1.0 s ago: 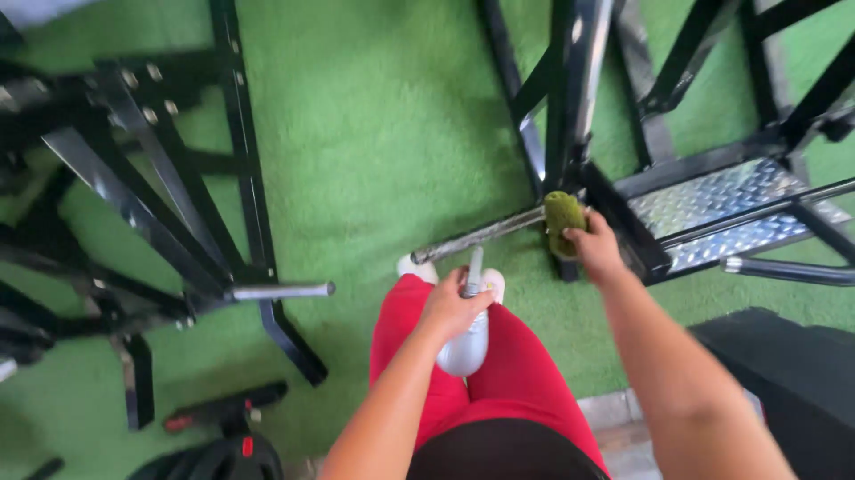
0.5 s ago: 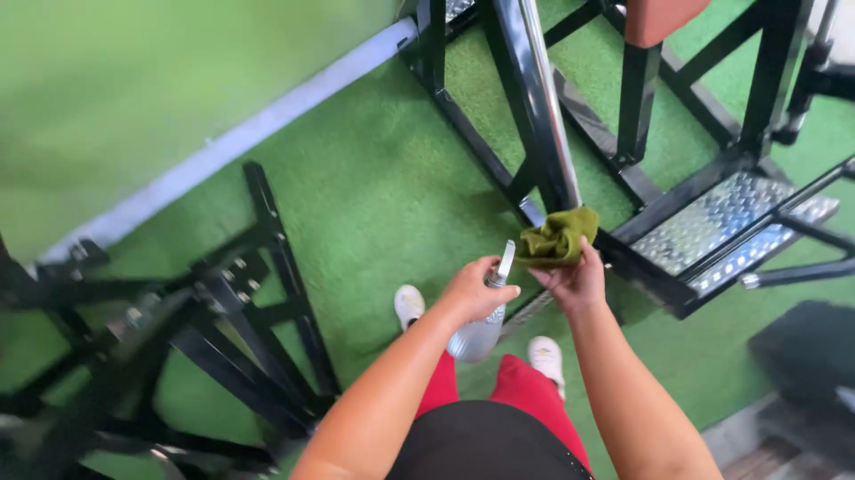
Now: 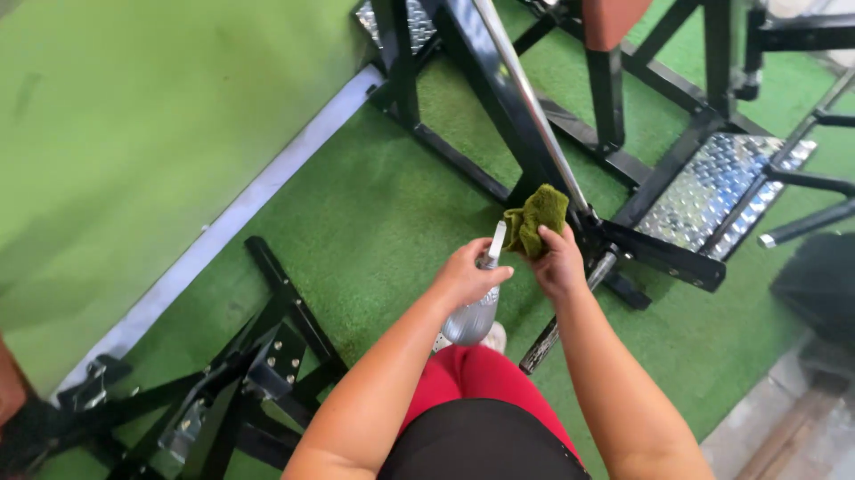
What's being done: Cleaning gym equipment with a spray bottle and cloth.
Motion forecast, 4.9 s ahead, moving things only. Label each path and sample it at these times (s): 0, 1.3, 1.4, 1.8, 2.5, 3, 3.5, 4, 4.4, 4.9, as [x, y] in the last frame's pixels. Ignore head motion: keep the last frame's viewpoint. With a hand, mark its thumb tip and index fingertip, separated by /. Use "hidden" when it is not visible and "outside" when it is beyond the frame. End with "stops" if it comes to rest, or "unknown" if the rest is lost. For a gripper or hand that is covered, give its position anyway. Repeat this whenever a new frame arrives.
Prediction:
translucent spray bottle: [477, 297] [496, 146] [504, 148] [525, 193] [505, 194] [474, 168] [447, 113] [390, 38] [366, 56] [333, 57]
olive green cloth: [536, 219] [524, 105] [526, 105] [561, 172] [558, 220] [542, 144] [485, 65] outside outside outside
left hand: [510, 271]/[493, 241] [524, 131]/[510, 108] [532, 140]/[524, 120] [549, 197]/[547, 182] [528, 196]/[522, 178] [498, 158]/[486, 140] [469, 88]/[444, 69] [407, 3]/outside [384, 21]/[370, 2] [348, 23]/[332, 2]
right hand: [543, 229]/[546, 211] [522, 125]/[533, 90] [523, 129]/[536, 96] [550, 186]/[564, 164] [553, 214]/[564, 227] [517, 168]/[536, 148] [472, 87]/[493, 56] outside [440, 38]/[418, 18] outside

